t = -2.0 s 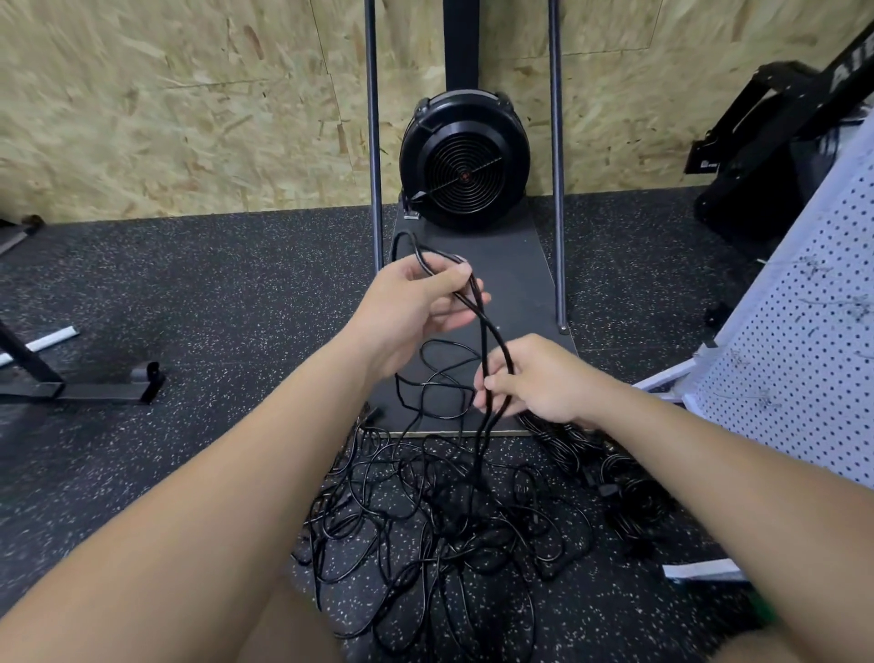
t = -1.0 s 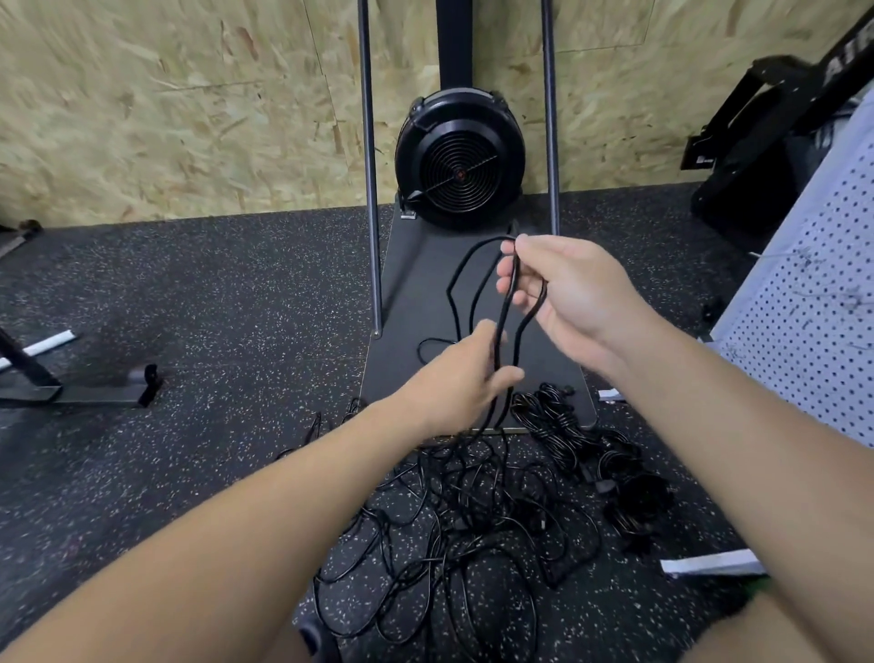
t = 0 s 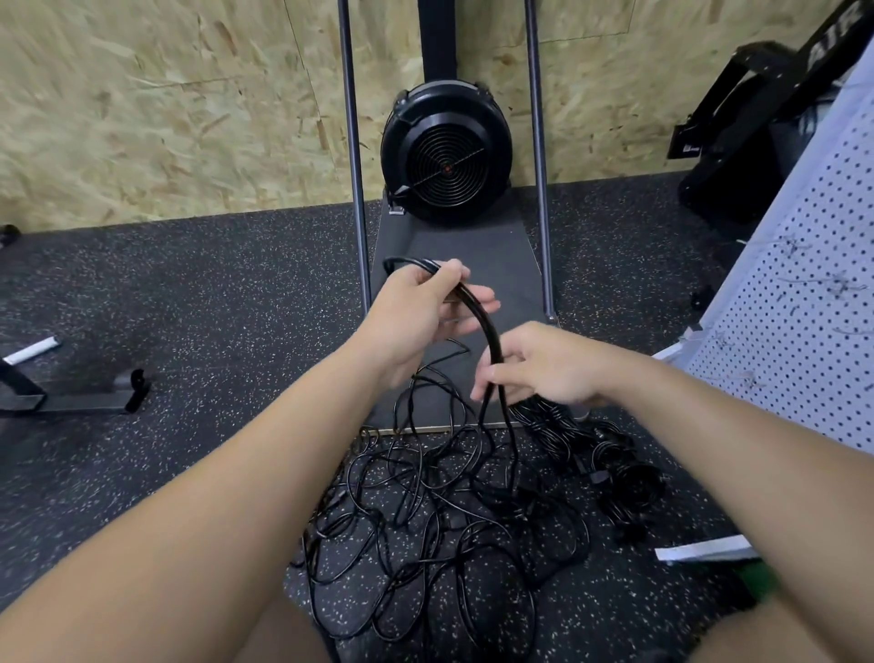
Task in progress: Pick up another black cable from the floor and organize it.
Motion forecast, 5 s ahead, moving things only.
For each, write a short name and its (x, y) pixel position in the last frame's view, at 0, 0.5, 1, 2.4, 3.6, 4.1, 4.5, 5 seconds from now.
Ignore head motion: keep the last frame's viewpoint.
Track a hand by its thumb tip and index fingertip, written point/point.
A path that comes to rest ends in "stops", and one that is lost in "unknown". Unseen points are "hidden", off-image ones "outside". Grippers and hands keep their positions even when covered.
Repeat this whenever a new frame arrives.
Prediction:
black power cable: (481, 317) (491, 322) (472, 337) (483, 326) (416, 350) (420, 347) (430, 346) (414, 355)
left hand: (461, 273)/(471, 283) (488, 397)/(507, 379) (480, 315)/(486, 338) (488, 345)/(496, 361) (390, 288)/(402, 295) (365, 293)/(376, 300) (386, 298)/(395, 306) (333, 299)/(345, 307)
right hand: (485, 373)/(480, 386) (503, 245)/(494, 249) (514, 367)/(504, 369) (483, 283)/(472, 290) (534, 367)/(535, 391) (557, 368)/(556, 394) (551, 355)/(550, 368) (583, 362)/(555, 348)

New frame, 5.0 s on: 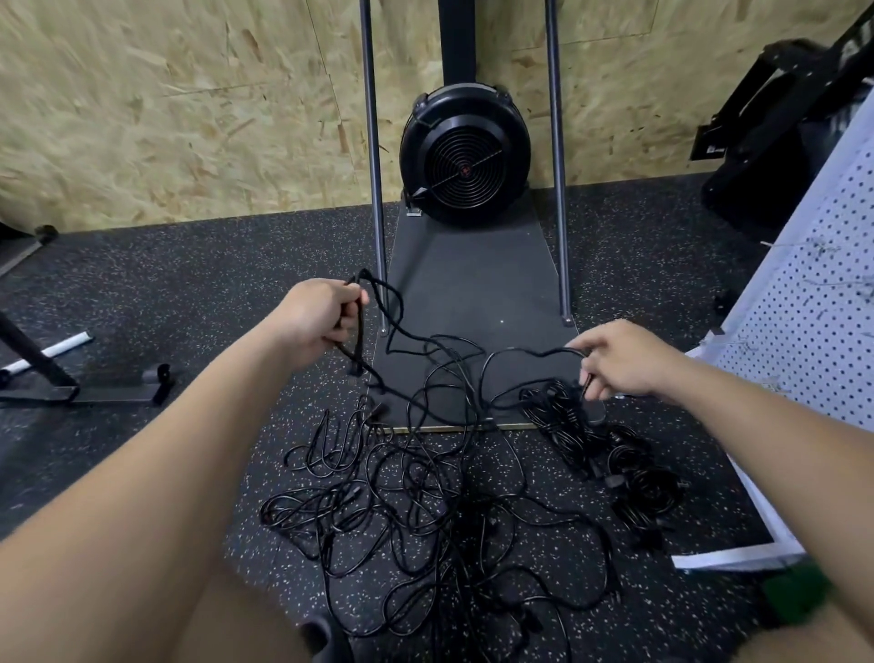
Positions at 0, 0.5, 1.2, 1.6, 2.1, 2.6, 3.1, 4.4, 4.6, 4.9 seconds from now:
black power cable: (430, 353) (421, 329) (427, 308) (441, 299) (491, 229) (509, 304) (501, 324) (476, 323) (480, 319) (474, 347)
left hand: (352, 298)/(363, 305) (406, 286)/(412, 290) (382, 274)/(389, 277) (362, 275)/(377, 277) (436, 233)/(463, 286) (514, 315)/(520, 325) (455, 348)/(490, 321) (481, 365)/(489, 365) (481, 332)/(490, 346) (477, 353)/(482, 356)
right hand: (599, 363)/(571, 349) (531, 367)/(517, 344) (503, 306)/(495, 322) (544, 280)/(538, 293) (564, 226)/(548, 219) (528, 256)/(509, 280) (501, 323)/(489, 323) (526, 271)/(519, 288) (510, 311)/(502, 289) (489, 326)/(507, 350)

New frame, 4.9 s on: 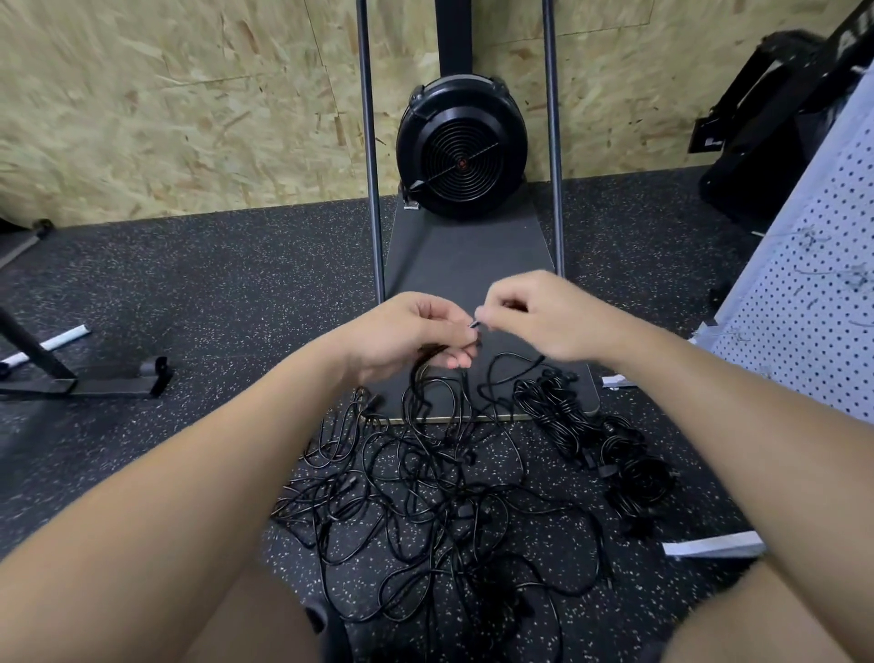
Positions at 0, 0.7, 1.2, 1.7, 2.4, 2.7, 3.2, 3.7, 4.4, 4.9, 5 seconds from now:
black power cable: (464, 335) (467, 316) (444, 268) (482, 292) (530, 331) (529, 331) (514, 318) (397, 300) (476, 292) (442, 261) (463, 278)
left hand: (468, 340)/(473, 344) (454, 332)/(466, 344) (434, 327)/(434, 344) (487, 301)/(500, 336) (571, 369)/(578, 399) (549, 350)/(558, 386) (522, 293)/(525, 341) (384, 244)/(397, 266) (467, 272)/(477, 343) (469, 257)/(441, 302) (507, 297)/(468, 323)
right hand: (479, 314)/(497, 337) (489, 348)/(491, 282) (515, 288)/(507, 302) (484, 259)/(512, 280) (505, 224)/(511, 239) (506, 220)/(515, 247) (525, 204)/(519, 232) (481, 414)/(458, 408) (473, 303)/(515, 324) (504, 245)/(497, 279) (507, 219)/(498, 257)

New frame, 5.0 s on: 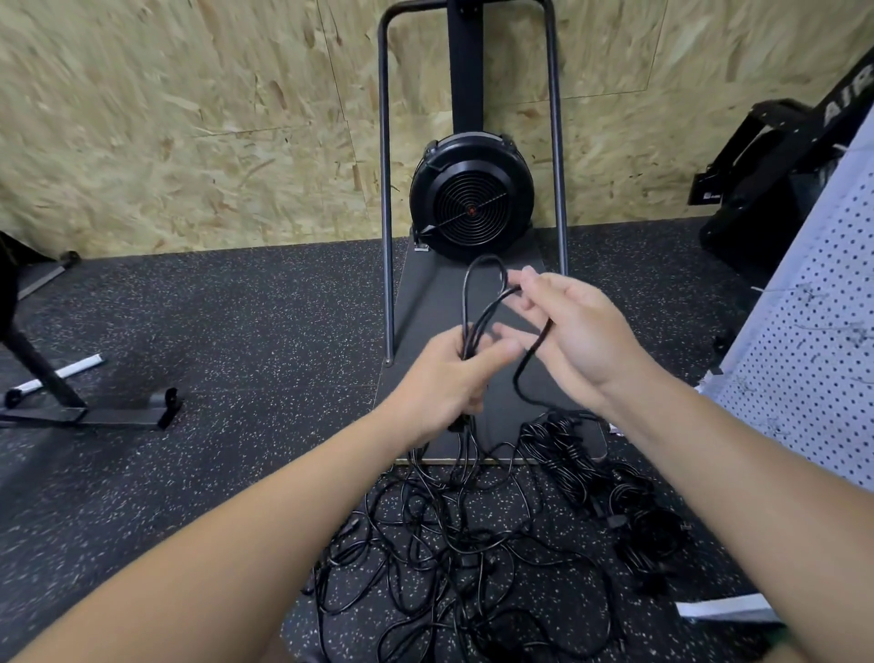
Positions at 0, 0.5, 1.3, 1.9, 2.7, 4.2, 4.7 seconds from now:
black power cable: (475, 328) (516, 354) (508, 345) (383, 317) (474, 362) (492, 379) (505, 376)
left hand: (517, 347)/(480, 371) (547, 369)/(510, 432) (532, 352)/(515, 398) (383, 286)/(394, 312) (502, 399)/(485, 390) (533, 396)/(520, 407) (512, 328)/(538, 409)
right hand: (518, 276)/(509, 310) (517, 266)/(536, 320) (550, 239)/(528, 301) (485, 401)/(489, 395) (489, 348)/(505, 364) (514, 298)/(509, 308) (519, 279)/(509, 291)

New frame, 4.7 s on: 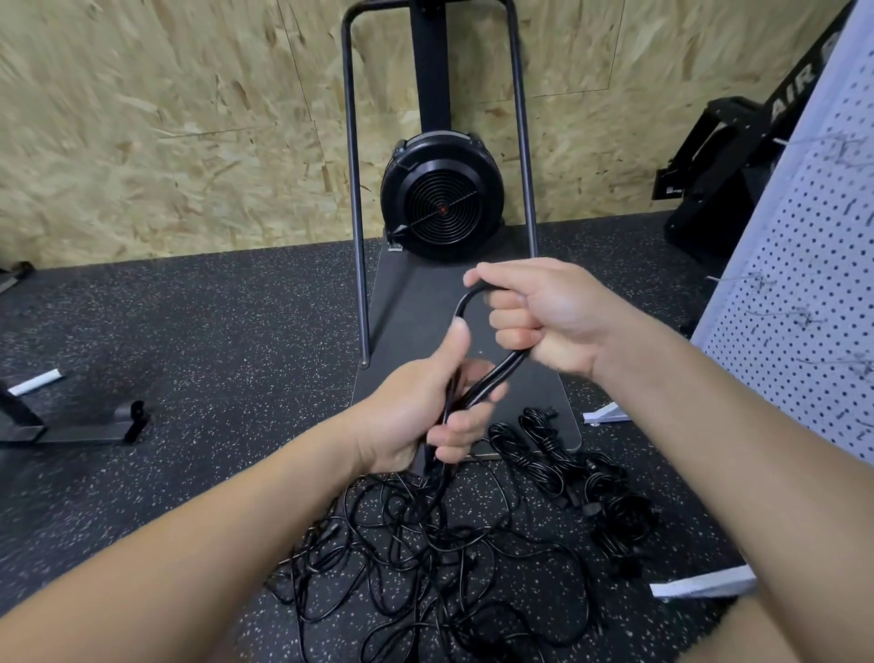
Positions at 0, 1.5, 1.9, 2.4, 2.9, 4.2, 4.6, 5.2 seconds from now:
black power cable: (468, 372) (355, 314) (458, 377) (416, 330) (461, 354) (345, 300) (420, 336) (411, 350)
left hand: (473, 324)/(501, 402) (364, 302)/(363, 336) (501, 420)/(470, 405) (442, 340)/(420, 354) (494, 377)/(481, 402) (373, 290)/(380, 302) (436, 294)/(443, 358) (442, 364)/(441, 365)
right hand: (479, 274)/(469, 287) (436, 353)/(441, 371) (451, 327)/(464, 354) (481, 361)/(492, 372) (485, 282)/(492, 297) (451, 389)/(456, 398) (452, 318)/(452, 348) (471, 335)/(469, 348)

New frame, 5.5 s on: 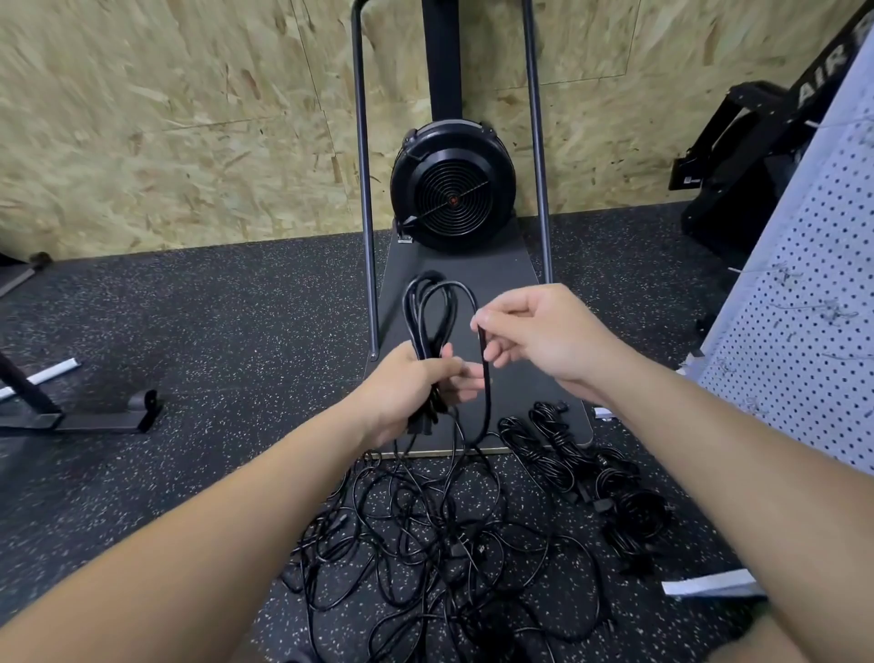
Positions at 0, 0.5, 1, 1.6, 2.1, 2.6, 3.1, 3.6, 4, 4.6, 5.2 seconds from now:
black power cable: (432, 344) (473, 354) (448, 334) (361, 299) (456, 344) (399, 322) (449, 367) (472, 355) (470, 357) (475, 352) (375, 308)
left hand: (462, 368)/(468, 373) (503, 350)/(504, 381) (473, 333)/(488, 355) (390, 295)/(395, 311) (508, 370)/(494, 389) (436, 325)/(422, 341) (499, 409)/(464, 401) (504, 363)/(491, 389) (509, 379)/(512, 395) (511, 371)/(521, 383) (408, 310)/(411, 313)
right hand: (484, 322)/(479, 335) (504, 301)/(498, 317) (496, 313)/(490, 346) (464, 419)/(465, 421) (457, 344)/(466, 377) (484, 362)/(486, 373) (462, 320)/(468, 340) (514, 284)/(509, 273) (510, 296)/(478, 289) (512, 285)/(481, 280) (458, 443)/(454, 428)

